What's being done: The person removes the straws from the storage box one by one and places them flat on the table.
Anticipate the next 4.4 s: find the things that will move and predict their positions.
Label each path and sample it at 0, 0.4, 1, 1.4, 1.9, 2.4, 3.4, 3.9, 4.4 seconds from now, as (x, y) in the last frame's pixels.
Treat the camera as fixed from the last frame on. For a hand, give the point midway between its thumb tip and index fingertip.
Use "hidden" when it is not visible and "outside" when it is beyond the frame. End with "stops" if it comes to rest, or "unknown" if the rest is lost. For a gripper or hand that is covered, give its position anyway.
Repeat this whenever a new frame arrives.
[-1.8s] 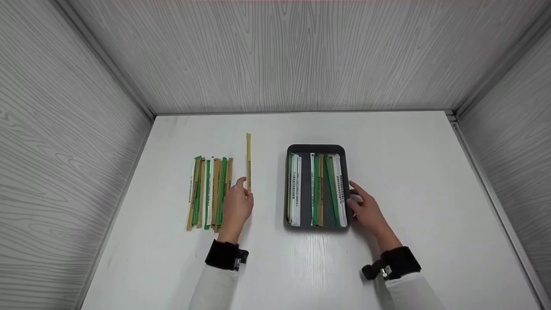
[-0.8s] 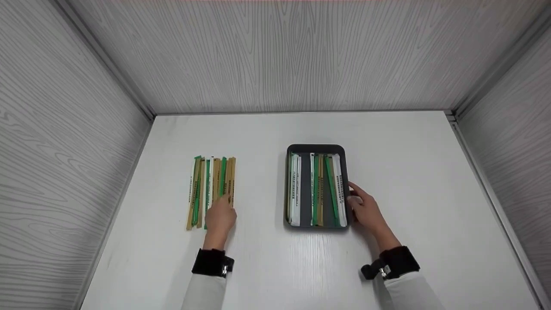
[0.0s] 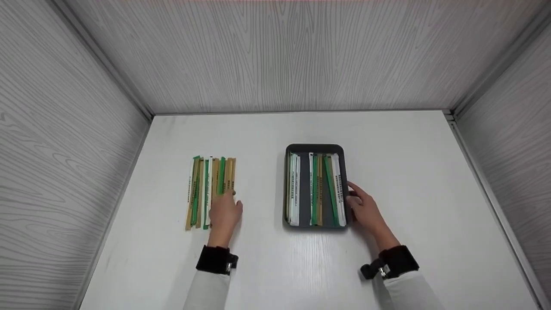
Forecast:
white paper-wrapped straw: (311, 189) (311, 189) (311, 189) (310, 188) (310, 187) (318, 188) (241, 167) (216, 175) hidden
left hand: (235, 193) (279, 188) (305, 194) (304, 196) (304, 199) (304, 209) (237, 181) (210, 188) unknown

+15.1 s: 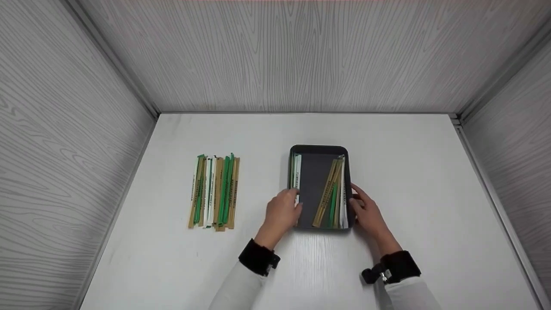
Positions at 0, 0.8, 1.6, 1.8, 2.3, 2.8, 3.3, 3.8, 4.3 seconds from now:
brown paper-wrapped straw: (325, 193) (325, 192) (328, 190) (327, 189) (308, 170) (239, 161) (210, 180) (213, 187) (213, 189)
left hand: (296, 193) (311, 204) (308, 217) (306, 213) (289, 194) (236, 187) (207, 202) stops

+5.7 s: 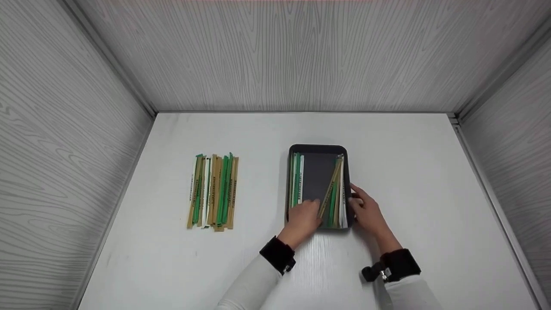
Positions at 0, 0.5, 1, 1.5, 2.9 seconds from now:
brown paper-wrapped straw: (328, 192) (325, 189) (324, 179) (271, 159) hidden
left hand: (314, 208) (311, 207) (301, 204) (263, 186) unknown

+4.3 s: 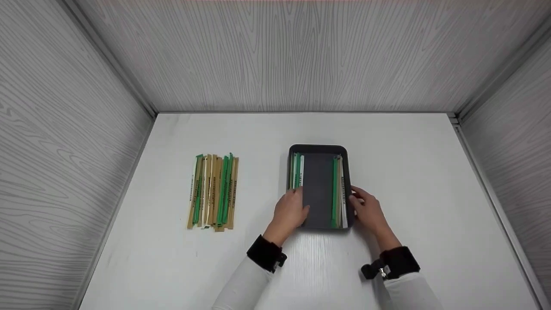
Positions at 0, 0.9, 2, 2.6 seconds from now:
white paper-wrapped straw: (301, 184) (306, 186) (289, 172) hidden
left hand: (301, 192) (300, 199) (284, 183) unknown

